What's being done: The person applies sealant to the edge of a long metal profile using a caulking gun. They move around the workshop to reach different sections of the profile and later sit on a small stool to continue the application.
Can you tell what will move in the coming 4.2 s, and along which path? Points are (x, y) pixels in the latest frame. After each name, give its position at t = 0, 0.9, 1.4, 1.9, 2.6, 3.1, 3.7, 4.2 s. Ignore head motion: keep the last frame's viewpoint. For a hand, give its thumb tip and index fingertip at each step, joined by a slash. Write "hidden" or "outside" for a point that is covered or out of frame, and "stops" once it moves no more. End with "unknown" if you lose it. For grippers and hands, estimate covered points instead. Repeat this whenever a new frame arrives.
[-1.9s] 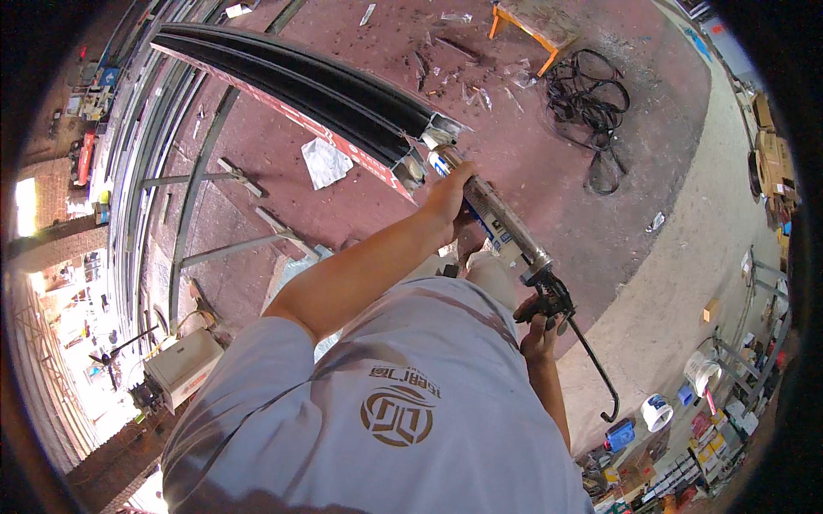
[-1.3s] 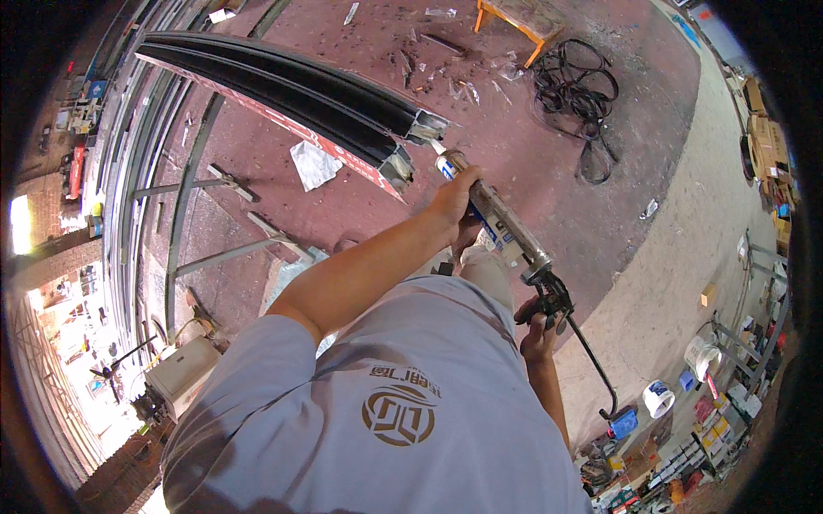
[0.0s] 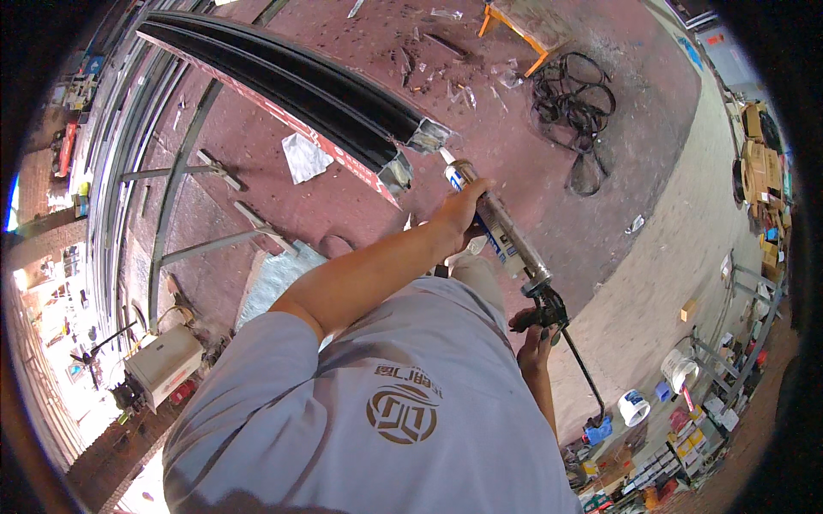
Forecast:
caulking gun with sealant tube: (500, 231) (586, 199) (618, 113) (589, 13) outside outside outside outside
left hand: (487, 182)/(494, 200) (554, 145)/(567, 165) (607, 74)/(619, 96) outside/(585, 0) outside outside outside outside
right hand: (534, 324)/(524, 314) (630, 277)/(619, 285) (679, 198)/(658, 190) (653, 71)/(641, 77) outside outside outside outside

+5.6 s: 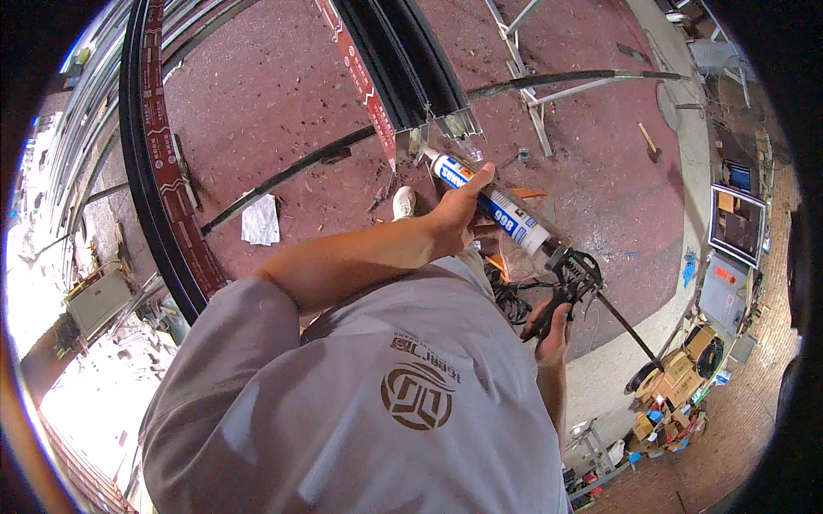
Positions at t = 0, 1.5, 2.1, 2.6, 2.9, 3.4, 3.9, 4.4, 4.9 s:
caulking gun with sealant tube: (509, 216) (496, 249) (483, 243) (487, 247) (500, 236) (496, 223) (503, 223) (507, 225) (587, 264)
left hand: (490, 166)/(499, 193) (484, 192)/(482, 218) (483, 196)/(480, 222) (484, 199)/(479, 224) (500, 188)/(495, 214) (505, 184)/(502, 212) (505, 185)/(503, 212) (502, 190)/(504, 216) (526, 221)/(513, 247)
right hand: (571, 307)/(540, 313) (468, 339)/(459, 326) (460, 347)/(455, 336) (462, 340)/(450, 332) (475, 339)/(464, 332) (484, 342)/(474, 333) (500, 362)/(478, 340) (499, 367)/(481, 347) (562, 361)/(529, 352)

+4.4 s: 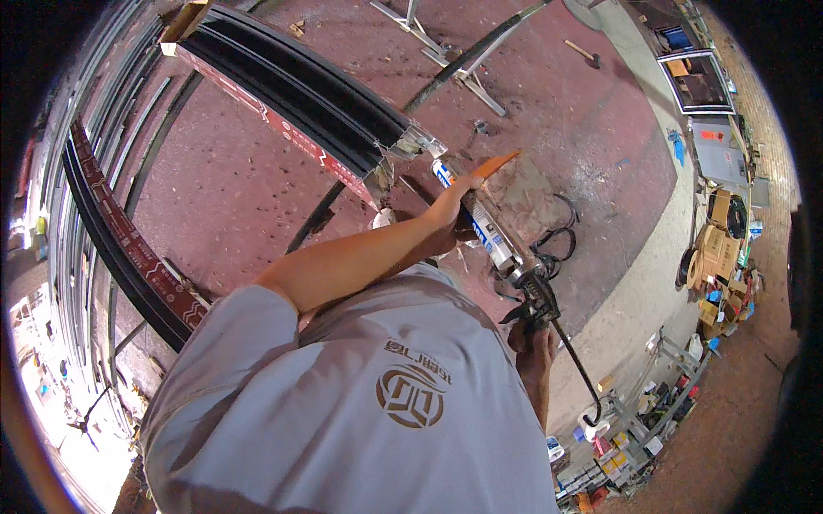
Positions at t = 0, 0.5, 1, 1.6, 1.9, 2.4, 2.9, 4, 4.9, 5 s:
caulking gun with sealant tube: (489, 229) (548, 221) (615, 177) (598, 116) (561, 60) (518, 42) hidden (513, 39) stops
left hand: (476, 178)/(489, 200) (509, 194)/(511, 221) (647, 192)/(634, 168) (637, 105)/(625, 110) (579, 57)/(565, 37) (535, 24)/(521, 11) (578, 22)/(567, 0) (574, 64)/(566, 61) (577, 16)/(573, 18) (583, 15)/(580, 17)
right hand: (545, 332)/(523, 322) (598, 300)/(567, 306) (592, 181)/(579, 196) (576, 134)/(572, 141) (564, 85)/(566, 93) (529, 86)/(528, 88) (569, 143)/(569, 147) (596, 60)/(593, 61) (587, 59)/(580, 55) (606, 82)/(605, 84)

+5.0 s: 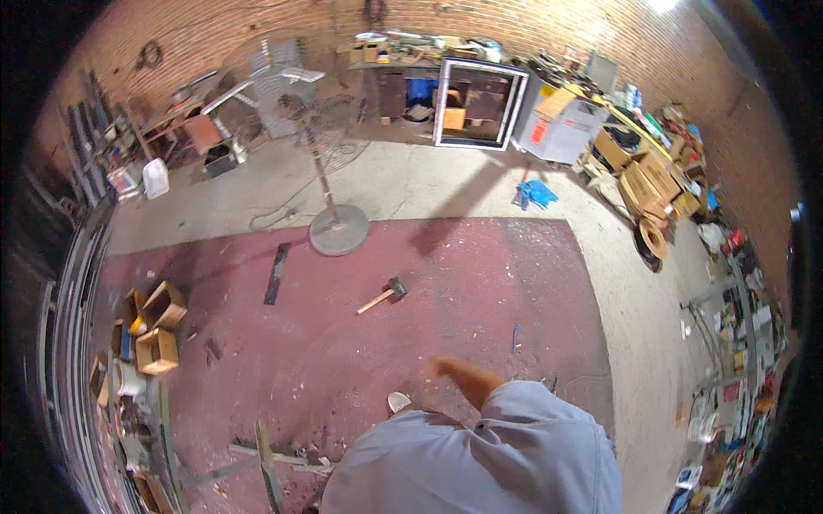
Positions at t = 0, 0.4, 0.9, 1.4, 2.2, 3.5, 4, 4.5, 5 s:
left hand: (322, 441)/(324, 438) (331, 402)/(333, 400) (321, 416)/(324, 416) (383, 467)/(389, 468) (462, 460)/(463, 459) outside outside outside outside
right hand: (430, 375)/(431, 374) (487, 332)/(491, 337) (435, 350)/(433, 344) (377, 296)/(369, 300) (325, 398)/(325, 397) (351, 447)/(354, 442) (358, 502)/(362, 493) (371, 472)/(377, 467) (344, 418)/(343, 411)

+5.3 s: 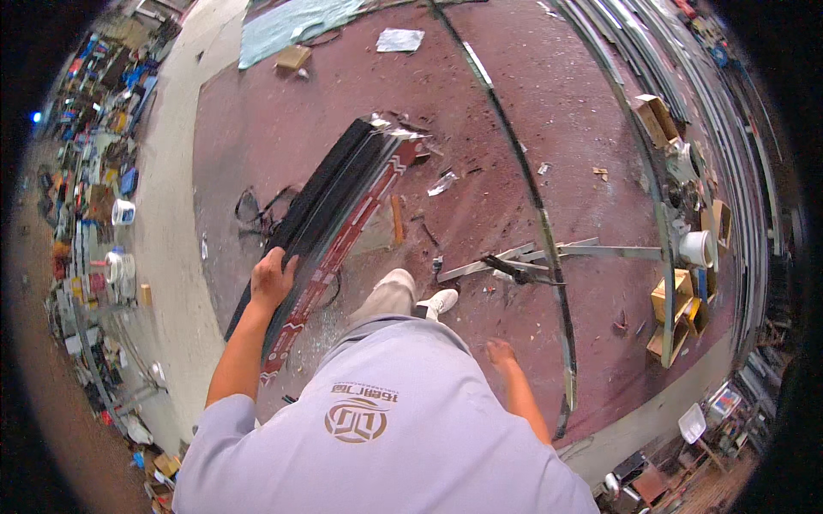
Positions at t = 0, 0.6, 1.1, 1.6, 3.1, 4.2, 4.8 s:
short black metal profiles with red film: (324, 238) (244, 300) (246, 317) (248, 315) (211, 290) (529, 461) (690, 372)
small orange stool with cushioned seat: (374, 225) (374, 225) (374, 225) (365, 228) (372, 377) (385, 488) (507, 487)
left hand: (294, 257)/(283, 257) (236, 328)/(231, 331) (238, 349)/(234, 355) (236, 347)/(231, 352) (193, 298)/(187, 294) (489, 453)/(489, 449) (681, 367)/(684, 358)
right hand: (487, 345)/(489, 343) (417, 235)/(424, 233) (384, 166)/(386, 166) (369, 178)/(376, 168) (365, 383)/(386, 373) (404, 474)/(399, 473) (503, 489)/(493, 490)

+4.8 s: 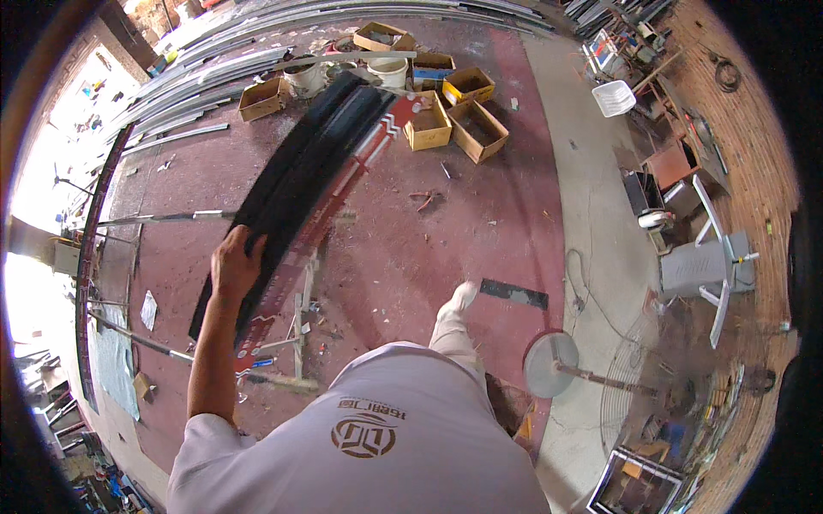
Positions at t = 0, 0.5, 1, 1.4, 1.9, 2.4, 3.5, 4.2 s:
short black metal profiles with red film: (293, 206) (286, 149) (251, 124) (233, 104) (208, 101) (208, 100) (225, 127) (245, 179)
small orange stool with cushioned seat: (509, 409) (540, 248) (468, 107) (385, 68) (337, 53) (303, 75) (273, 106) (273, 106)
left hand: (260, 239)/(248, 237) (264, 171)/(254, 174) (242, 140)/(236, 143) (222, 118)/(217, 121) (199, 106)/(194, 110) (192, 108)/(190, 108) (219, 136)/(216, 136) (247, 183)/(245, 185)
right hand: (515, 412)/(520, 417) (550, 277)/(558, 287) (497, 140)/(505, 138) (414, 93)/(423, 92) (362, 78)/(371, 77) (330, 101)/(338, 106) (283, 76)/(284, 79) (295, 62)/(296, 67)

